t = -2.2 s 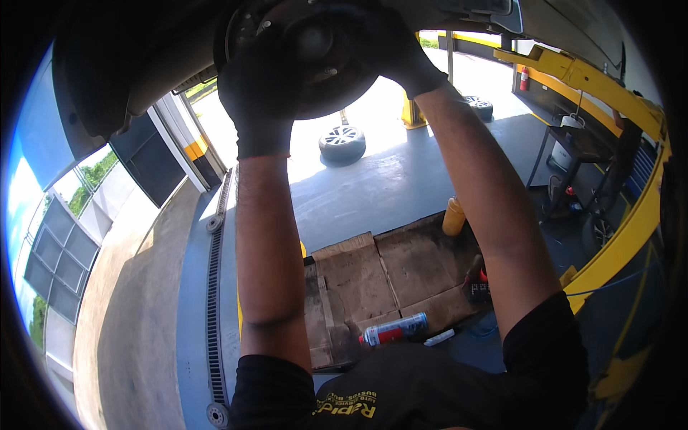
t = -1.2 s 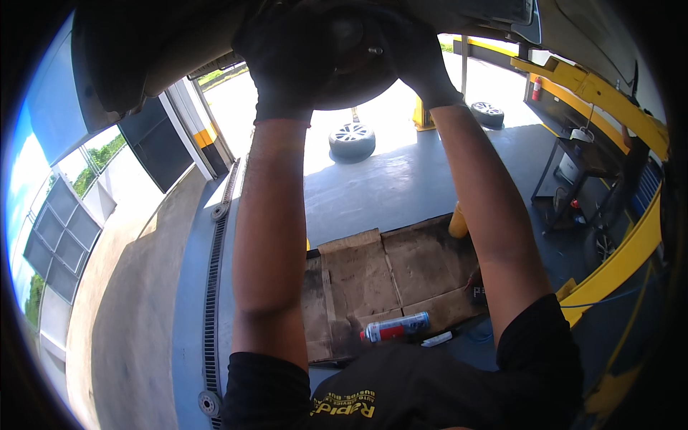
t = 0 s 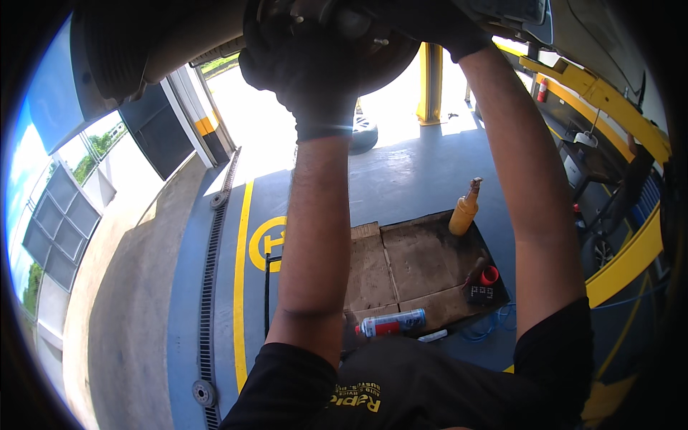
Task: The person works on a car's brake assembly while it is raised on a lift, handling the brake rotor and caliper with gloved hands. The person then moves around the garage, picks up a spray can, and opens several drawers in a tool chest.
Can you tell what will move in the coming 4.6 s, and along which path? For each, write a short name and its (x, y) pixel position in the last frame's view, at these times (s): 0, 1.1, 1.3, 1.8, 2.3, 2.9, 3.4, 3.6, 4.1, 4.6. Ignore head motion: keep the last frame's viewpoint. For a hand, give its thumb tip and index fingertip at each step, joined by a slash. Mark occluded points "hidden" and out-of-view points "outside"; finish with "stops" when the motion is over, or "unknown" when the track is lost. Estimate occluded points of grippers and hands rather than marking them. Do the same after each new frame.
round wheel hub with studs: (353, 21) (349, 22) (351, 21) (349, 22) (350, 22) (352, 19) (353, 19) (349, 19) (352, 21) (327, 24)
left hand: (323, 28)/(307, 21) (349, 29)/(315, 11) (325, 11)/outside (327, 5)/(324, 3) (315, 22)/(310, 12) (329, 4)/outside (325, 24)/(313, 11) (326, 27)/(321, 6) outside (316, 32)/(302, 26)
right hand: (349, 6)/outside outside (370, 5)/outside (376, 5)/outside (364, 1)/outside (377, 12)/outside (367, 9)/outside (368, 4)/outside (350, 0)/outside (350, 10)/outside

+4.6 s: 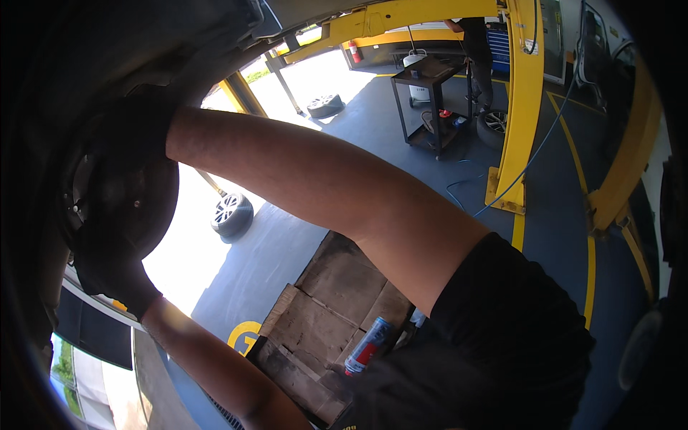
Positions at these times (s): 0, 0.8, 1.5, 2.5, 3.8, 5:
left hand: (104, 205)/(95, 206) (99, 191)/(92, 183) (108, 173)/(79, 183) (95, 175)/(80, 181) (86, 191)/(77, 190) unknown
right hand: (106, 175)/(94, 149) (102, 163)/(86, 161) (102, 158)/(90, 141) (90, 169)/(83, 156) (98, 169)/(87, 154) unknown

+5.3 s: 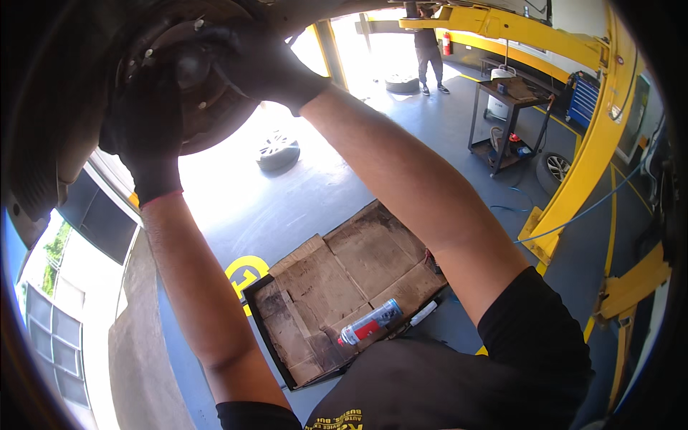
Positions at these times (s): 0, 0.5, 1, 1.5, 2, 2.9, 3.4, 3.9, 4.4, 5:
round wheel hub with studs: (189, 69) (189, 70) (196, 66) (191, 69) (190, 70) (198, 74) (197, 71) (192, 65) (202, 64) (195, 69)
left hand: (160, 75)/(157, 63) (166, 75)/(172, 59) (163, 64)/(165, 56) (162, 83)/(163, 69) (163, 90)/(160, 83) (169, 58)/(177, 40) (183, 48)/(192, 30) (186, 47)/(192, 40) (190, 41)/(201, 31) (195, 53)/(192, 39)
right hand: (208, 50)/(191, 39) (209, 38)/(199, 18) (212, 61)/(200, 46) (200, 68)/(189, 60) (202, 53)/(194, 33) (188, 72)/(178, 57) (201, 69)/(193, 37) (208, 53)/(200, 12) (206, 89)/(210, 44) (196, 50)/outside

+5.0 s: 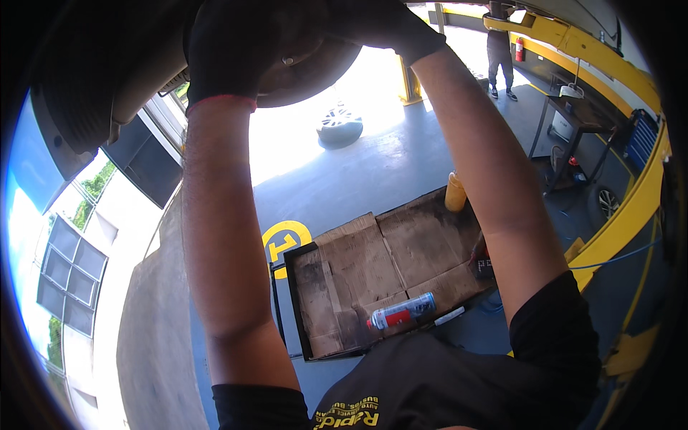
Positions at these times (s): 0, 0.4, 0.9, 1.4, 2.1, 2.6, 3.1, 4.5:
left hand: (290, 7)/outside (278, 5)/outside (290, 9)/outside (264, 4)/outside (255, 5)/(253, 1) outside (259, 5)/outside outside
right hand: (293, 4)/outside (325, 41)/(323, 17) outside (337, 13)/(332, 3) (322, 54)/(318, 50) (335, 22)/(329, 3) (302, 0)/outside (305, 1)/outside

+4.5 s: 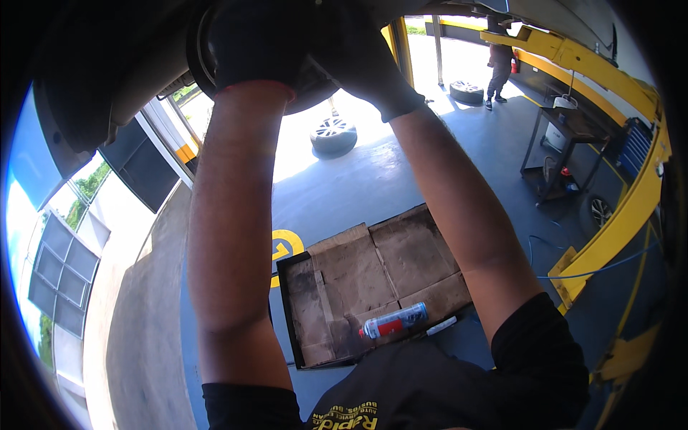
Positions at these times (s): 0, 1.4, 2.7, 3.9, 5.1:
round wheel hub with studs: (296, 30) (266, 39) (278, 24) (291, 32) (292, 31)
left hand: (280, 5)/(268, 4) (331, 17)/outside (289, 51)/(281, 21) (272, 24)/(268, 12) (304, 26)/(290, 3)
right hand: (308, 15)/outside (324, 63)/(321, 15) (300, 65)/(313, 9) (319, 25)/outside (279, 71)/(310, 6)

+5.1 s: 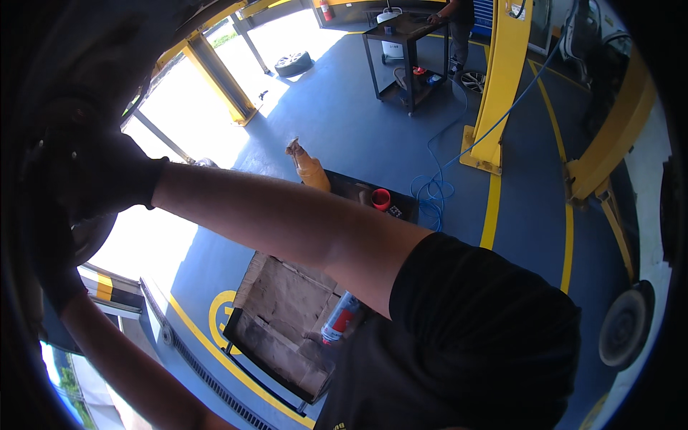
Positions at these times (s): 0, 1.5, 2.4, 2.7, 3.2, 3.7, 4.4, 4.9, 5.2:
blue and red spray can: (341, 317) (341, 317) (341, 317) (341, 317) (341, 317) (335, 306) (321, 292) (352, 294) (388, 309)
small gray sandpaper piece: hidden (278, 337) (331, 295) (398, 263) (367, 275) (372, 278) (372, 278) (372, 278) hidden
left hand: (61, 162)/(46, 148) (287, 336)/(288, 334) (284, 359)/(284, 354) (329, 342)/(323, 338) (361, 359)/(353, 355) (348, 327)/(338, 321) (318, 316)/(297, 297) (348, 299)/(321, 283) (466, 223)/(453, 195)
right hand: (69, 216)/(56, 141) (289, 328)/(283, 321) (352, 300)/(331, 293) (410, 267)/(397, 261) (388, 286)/(370, 269) (383, 279)/(371, 259) (489, 349)/(491, 355) (509, 303)/(509, 304) (527, 243)/(521, 248)

